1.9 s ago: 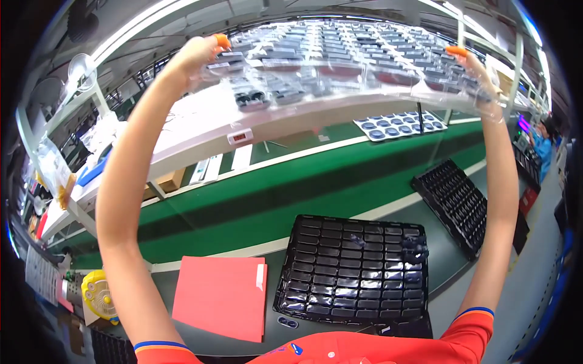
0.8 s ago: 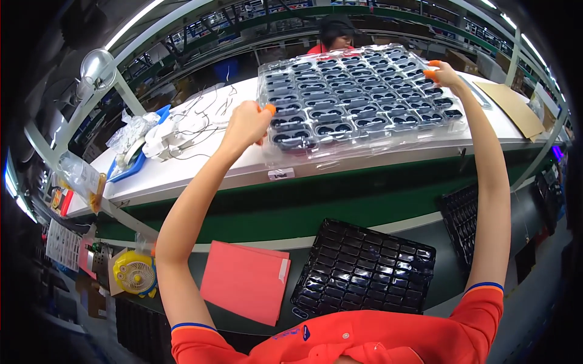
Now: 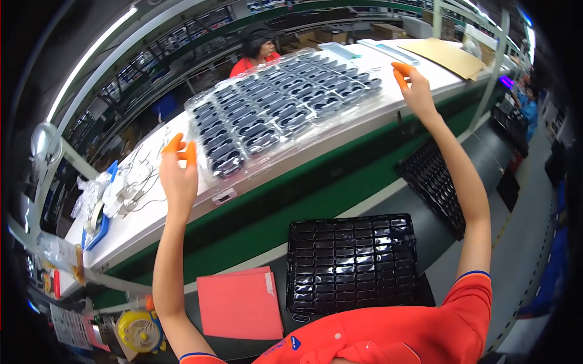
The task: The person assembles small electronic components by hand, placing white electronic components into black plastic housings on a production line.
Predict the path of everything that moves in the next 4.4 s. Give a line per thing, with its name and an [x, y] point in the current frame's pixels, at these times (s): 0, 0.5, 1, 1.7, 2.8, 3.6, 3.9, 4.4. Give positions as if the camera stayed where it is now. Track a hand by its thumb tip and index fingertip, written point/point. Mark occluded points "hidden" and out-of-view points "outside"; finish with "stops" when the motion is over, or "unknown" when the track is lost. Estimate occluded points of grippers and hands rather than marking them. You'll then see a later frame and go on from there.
black printed cardboard sheet: hidden [419, 291] [419, 291] [419, 297] [432, 303] [385, 289] stops
white packing strap: hidden hidden hidden [392, 306] [392, 306] [400, 297] [398, 296] [406, 303]
left hand: [197, 148]/[188, 141] [340, 286]/[353, 280] [353, 311]/[364, 310] [359, 327]/[366, 326] [368, 290]/[369, 289] [370, 290]/[371, 287] [365, 290]/[364, 288] [369, 291]/[370, 289]
right hand: [396, 73]/[393, 64] [459, 265]/[460, 260] [385, 328]/[385, 329] [396, 311]/[393, 313] [419, 309]/[423, 309] [391, 293]/[393, 293] [393, 292]/[391, 294] [400, 300]/[398, 300]

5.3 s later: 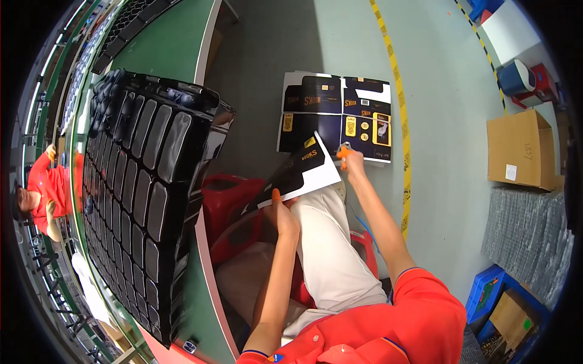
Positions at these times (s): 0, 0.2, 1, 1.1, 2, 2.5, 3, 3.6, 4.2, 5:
black printed cardboard sheet: [287, 180] [293, 183] [292, 176] [287, 177] [285, 183] [282, 181] [281, 175] [369, 163] [432, 166] [389, 154]
black printed cardboard sheet: [336, 115] [336, 115] [336, 115] [336, 115] [336, 115] [336, 115] [330, 118] [372, 169] [437, 181] [393, 158]
white packing strap: [343, 148] [347, 149] [345, 129] [336, 128] [348, 110] [436, 196] stops
stack of clear trays: [335, 118] [340, 125] [343, 117] [338, 118] [331, 119] [349, 111] stops
left hand: [274, 191]/[276, 188] [283, 191]/[283, 186] [282, 188]/[281, 185] [278, 190]/[277, 188] [276, 197]/[271, 200] [267, 198]/[267, 195] [263, 197]/[265, 190] [363, 204]/[362, 195] [461, 210]/[472, 189] [384, 184]/[388, 166]
right hand: [341, 150]/[337, 155] [351, 154]/[346, 160] [336, 139]/[342, 134] [329, 140]/[333, 138] [352, 111]/[357, 110] [424, 184]/[416, 187] [377, 162]/[379, 157] [415, 209]/[407, 197] [468, 244]/[458, 227] [417, 208]/[416, 199]

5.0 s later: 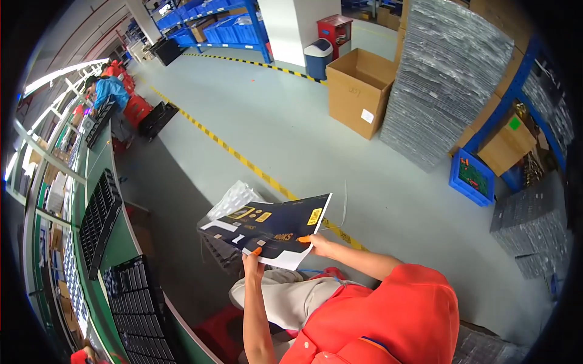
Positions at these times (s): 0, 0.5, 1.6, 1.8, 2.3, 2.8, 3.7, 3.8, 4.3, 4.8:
black printed cardboard sheet: [269, 227] [318, 119] outside [455, 6] outside outside hidden hidden hidden hidden
black printed cardboard sheet: [269, 227] [319, 118] outside [454, 4] outside outside hidden hidden hidden hidden
thin white foam sheet: [235, 200] [235, 200] [235, 200] [235, 200] [235, 200] [235, 200] [231, 222] [227, 223] [219, 268] [271, 237]
left hand: [260, 248]/[255, 238] [260, 217]/[267, 210] [234, 233]/[237, 232] [247, 230]/[247, 230] [273, 211]/[276, 211] [278, 242]/[280, 241] [241, 312]/[231, 308] [240, 312]/[230, 308] [260, 269]/[253, 262] [259, 235]/[264, 221]
right hand: [300, 237]/[295, 234] [350, 165]/[351, 153] [499, 17]/[495, 14] [502, 18]/[500, 19] unknown

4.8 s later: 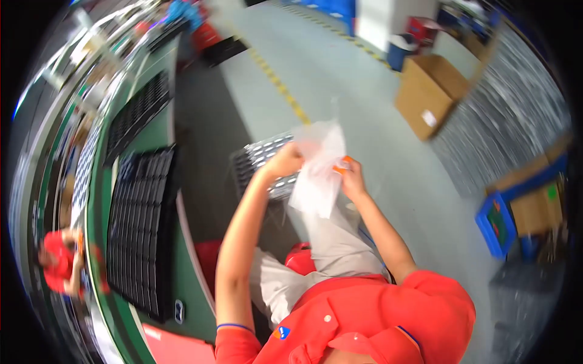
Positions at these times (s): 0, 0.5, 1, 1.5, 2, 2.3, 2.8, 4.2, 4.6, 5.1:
thin white foam sheet: [319, 168] [346, 160] [383, 173] [426, 119] [447, 70] [447, 70] hidden hidden hidden hidden
clear tray of silver lids: [264, 167] [264, 167] [264, 167] [264, 167] [264, 167] [264, 167] [264, 167] [277, 175] [279, 177] [275, 169]
left hand: [308, 163]/[318, 152] [336, 159]/[340, 148] [323, 160]/[328, 150] [262, 218]/[265, 214] [278, 252]/[277, 251] [286, 263]/[285, 262] [282, 253]/[279, 250] [235, 194]/[233, 200] [234, 193]/[234, 199] [222, 191]/[223, 195]
right hand: [335, 165]/[333, 159] [357, 165]/[360, 148] [381, 176]/[378, 167] [428, 124]/[438, 114] [448, 91]/[450, 81] [426, 113]/[427, 104] [373, 170]/[369, 166] [315, 160]/[317, 159] [318, 160]/[319, 159] [336, 147]/[333, 145]

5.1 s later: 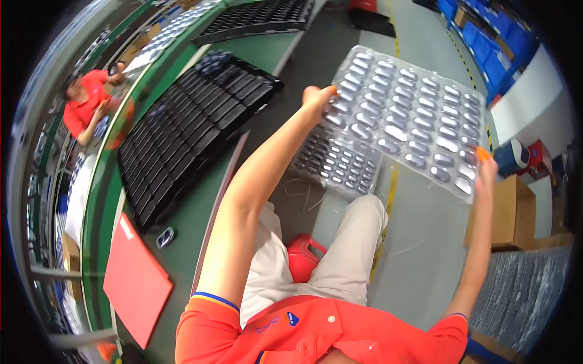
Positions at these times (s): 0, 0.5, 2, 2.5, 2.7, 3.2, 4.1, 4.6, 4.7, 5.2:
clear tray of silver lids: [405, 118] [137, 214] [141, 304] [135, 295] stops
silver-white oval lid: hidden hidden [105, 288] [109, 279] [106, 272] [76, 235] [101, 224] [106, 222] [110, 221] [128, 218]
dark plastic lid insert: hidden hidden hidden hidden hidden [166, 94] [103, 201] [112, 206] [117, 201] [127, 189]
left hand: [336, 92]/[334, 99] [55, 236]/[65, 225] [110, 346]/[106, 341] [109, 272]/[107, 272] [111, 271]/[108, 268] [78, 232]/[78, 224] [100, 228]/[103, 212] [108, 228]/[108, 211] [112, 227]/[112, 207] [134, 230]/[131, 204]
right hand: [479, 150]/[477, 145] [506, 154]/[473, 127] [130, 279]/[125, 274] [184, 271]/[179, 259] [174, 256]/[171, 244] [170, 87]/[162, 79] [104, 205]/[102, 195] [117, 205]/[109, 196] [123, 195]/[114, 189] [125, 182]/[121, 178]

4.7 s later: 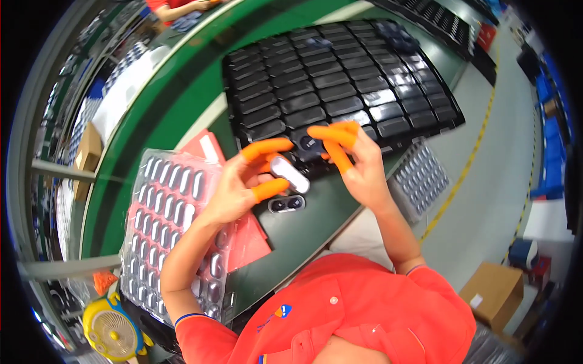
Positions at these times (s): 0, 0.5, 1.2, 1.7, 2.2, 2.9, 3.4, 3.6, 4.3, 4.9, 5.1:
silver-white oval lid: [290, 175] [348, 191] [311, 176] [287, 178] [286, 184] [275, 184] [275, 182] [275, 184] [280, 187] [304, 198] [290, 219]
dark plastic lid insert: [312, 147] [364, 148] [325, 163] [289, 173] [286, 180] [279, 180] [274, 180] [275, 182] [280, 186] [303, 197] [292, 222]
left hand: [286, 184]/[288, 147] [332, 204]/[337, 164] [301, 187]/[305, 156] [283, 190]/[283, 156] [279, 197]/[281, 165] [272, 193]/[272, 176] [275, 200]/[277, 172] [271, 203]/[272, 167] [262, 186]/[276, 169] [265, 191]/[270, 164] [275, 211]/[281, 196]
right hand: [332, 145]/[322, 129] [366, 137]/[358, 126] [333, 169]/[331, 147] [304, 180]/[299, 163] [299, 184]/[294, 168] [288, 186]/[286, 166] [290, 179]/[285, 166] [296, 179]/[287, 166] [302, 186]/[290, 167] [315, 169]/[286, 181] [292, 185]/[273, 203]

